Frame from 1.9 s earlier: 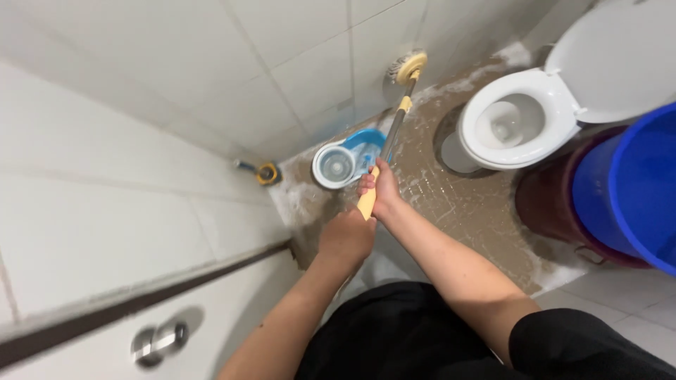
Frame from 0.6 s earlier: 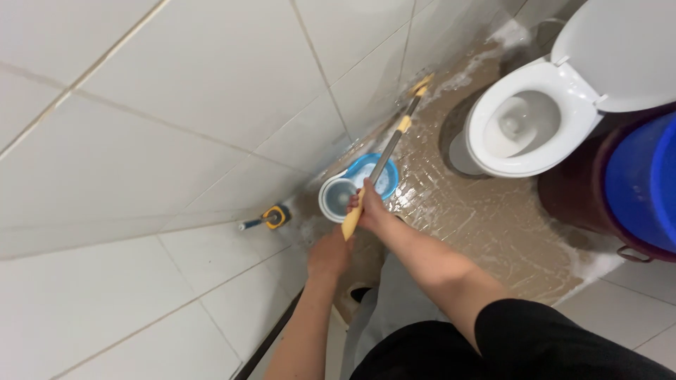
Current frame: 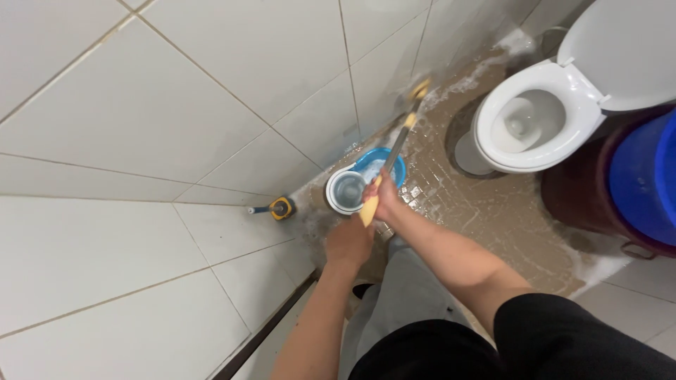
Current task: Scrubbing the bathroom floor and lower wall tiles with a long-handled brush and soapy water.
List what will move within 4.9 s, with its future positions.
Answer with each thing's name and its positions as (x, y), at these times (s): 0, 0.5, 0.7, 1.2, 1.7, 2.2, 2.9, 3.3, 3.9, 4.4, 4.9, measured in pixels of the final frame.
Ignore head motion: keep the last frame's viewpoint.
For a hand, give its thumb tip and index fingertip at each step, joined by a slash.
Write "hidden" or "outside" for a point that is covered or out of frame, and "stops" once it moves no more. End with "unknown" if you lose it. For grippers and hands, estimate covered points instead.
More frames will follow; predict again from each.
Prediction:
long-handled yellow and grey scrubbing mop: (391, 160) (392, 142) (374, 158) (439, 98) (398, 149) (371, 184) (343, 208) (380, 162) (489, 47) (392, 136) (417, 124)
left hand: (372, 228)/(357, 225) (362, 212)/(347, 210) (351, 219)/(338, 217) (417, 159)/(401, 157) (367, 226)/(352, 222) (341, 266)/(326, 262) (325, 295)/(311, 295) (367, 227)/(355, 223) (452, 110)/(435, 108) (378, 188)/(363, 191) (405, 167)/(389, 169)
right hand: (381, 168)/(374, 182) (378, 155)/(368, 166) (360, 169)/(353, 181) (428, 110)/(417, 124) (381, 162)/(370, 176) (354, 187)/(349, 206) (328, 217)/(323, 232) (364, 175)/(357, 190) (463, 67)/(452, 81) (373, 153)/(368, 165) (399, 137)/(394, 149)

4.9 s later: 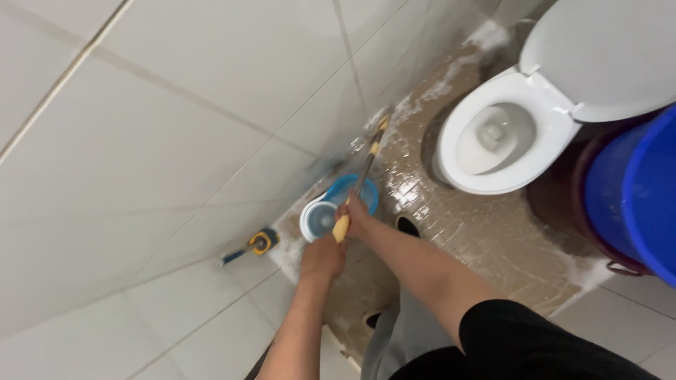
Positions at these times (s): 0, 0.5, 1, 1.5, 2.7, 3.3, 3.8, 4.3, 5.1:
long-handled yellow and grey scrubbing mop: (361, 182) (417, 115) (330, 224) (329, 240) (276, 290) (269, 291) (242, 319) (249, 298) (224, 337)
left hand: (345, 245)/(330, 245) (375, 195)/(361, 191) (270, 358)/(263, 334) (294, 356)/(286, 339) outside outside outside outside outside
right hand: (350, 188)/(345, 204) (396, 127)/(386, 142) (304, 242)/(295, 262) (314, 251)/(306, 271) (269, 291)/(265, 312) (262, 282)/(265, 291) (229, 304)/(229, 316) (244, 268)/(246, 281) (228, 296)/(230, 307)

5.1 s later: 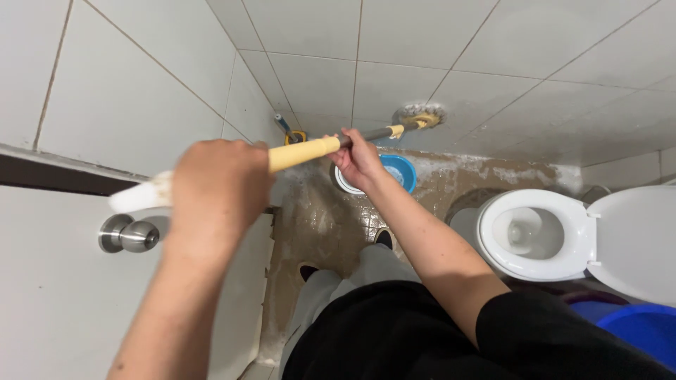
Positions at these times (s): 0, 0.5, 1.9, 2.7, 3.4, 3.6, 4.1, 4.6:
long-handled yellow and grey scrubbing mop: (364, 136) (340, 138) (355, 119) (353, 126) (388, 117) (403, 115) (404, 125) (447, 140)
left hand: (269, 177)/(251, 171) (308, 176)/(306, 166) (324, 136)/(322, 130) (331, 143)/(328, 138) (353, 126)/(351, 125) (363, 126)/(361, 127) (394, 171)/(393, 144) (542, 129)/(516, 140)
right hand: (346, 129)/(337, 136) (331, 137)/(334, 141) (348, 126)/(346, 129) (346, 131)/(347, 135) (377, 126)/(374, 128) (389, 127)/(384, 130) (388, 125)/(381, 133) (413, 128)/(410, 138)

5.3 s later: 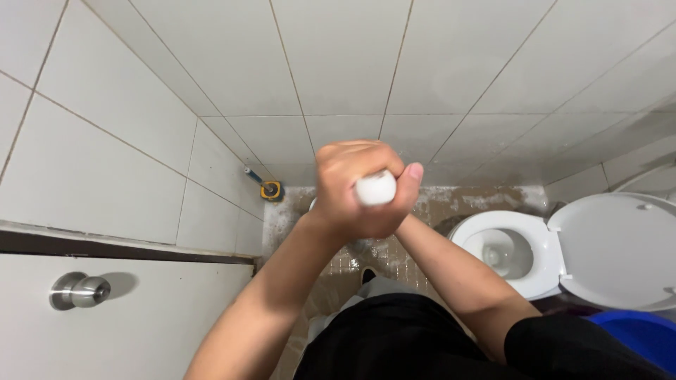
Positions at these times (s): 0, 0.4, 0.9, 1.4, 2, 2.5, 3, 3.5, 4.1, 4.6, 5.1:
long-handled yellow and grey scrubbing mop: (375, 188) (365, 187) (393, 124) (302, 117) (295, 103) (318, 136) (354, 144) (435, 142) (403, 162) (352, 132) (451, 163)
left hand: (415, 165)/(392, 184) (406, 171)/(383, 188) (427, 123)/(392, 149) (315, 103)/(293, 126) (284, 80)/(266, 99) (318, 115)/(303, 126) (385, 126)/(369, 134) (473, 120)/(456, 129) (406, 112)/(406, 123) (382, 113)/(368, 124) (466, 107)/(457, 121)
right hand: (413, 174)/(397, 185) (397, 164)/(386, 179) (389, 127)/(375, 127) (307, 113)/(281, 118) (271, 139)/(259, 136) (289, 152)/(281, 146) (391, 150)/(373, 159) (462, 150)/(445, 159) (405, 175)/(392, 168) (386, 137)/(365, 150) (435, 177)/(434, 175)

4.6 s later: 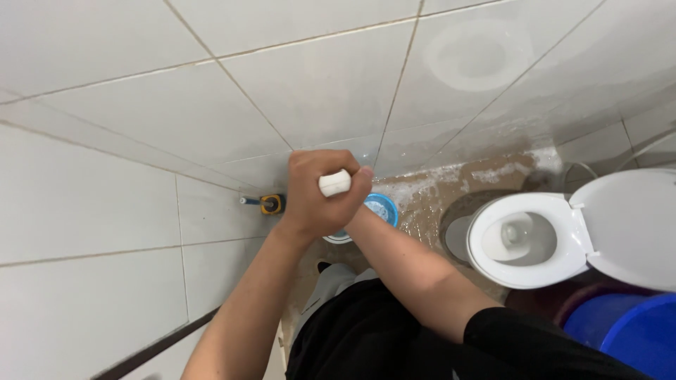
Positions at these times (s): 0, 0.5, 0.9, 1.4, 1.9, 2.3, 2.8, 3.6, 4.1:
long-handled yellow and grey scrubbing mop: (336, 184) (453, 160) (461, 153) (359, 200) (331, 259) (329, 244) (360, 225) (368, 220) (369, 267)
left hand: (366, 170)/(352, 184) (466, 150)/(457, 168) (444, 145)/(438, 162) (358, 228)/(351, 239) outside (366, 351)/(351, 364) (388, 340)/(368, 353) (346, 332)/(342, 350) outside
right hand: (376, 171)/(355, 189) (438, 158)/(436, 156) (448, 153)/(444, 154) (355, 186)/(344, 181) (346, 201)/(340, 198) (343, 177)/(327, 191) (361, 172)/(358, 171) (366, 179)/(359, 174) (365, 191)/(357, 186)

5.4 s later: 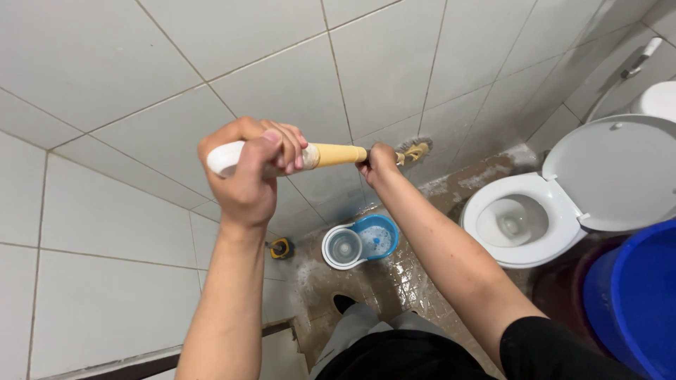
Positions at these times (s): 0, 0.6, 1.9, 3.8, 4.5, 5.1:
long-handled yellow and grey scrubbing mop: (365, 155) (373, 155) (393, 162) (311, 179) (281, 200) (267, 222)
left hand: (265, 134)/(267, 162) (266, 139)/(274, 165) (356, 155)/(357, 173) (188, 327)/(161, 343) (210, 260)/(204, 287) (245, 268)/(235, 282)
right hand: (373, 148)/(366, 148) (372, 148)/(366, 149) (389, 162)/(384, 166) (314, 175)/(310, 179) (296, 188)/(293, 190) (275, 209)/(271, 219)

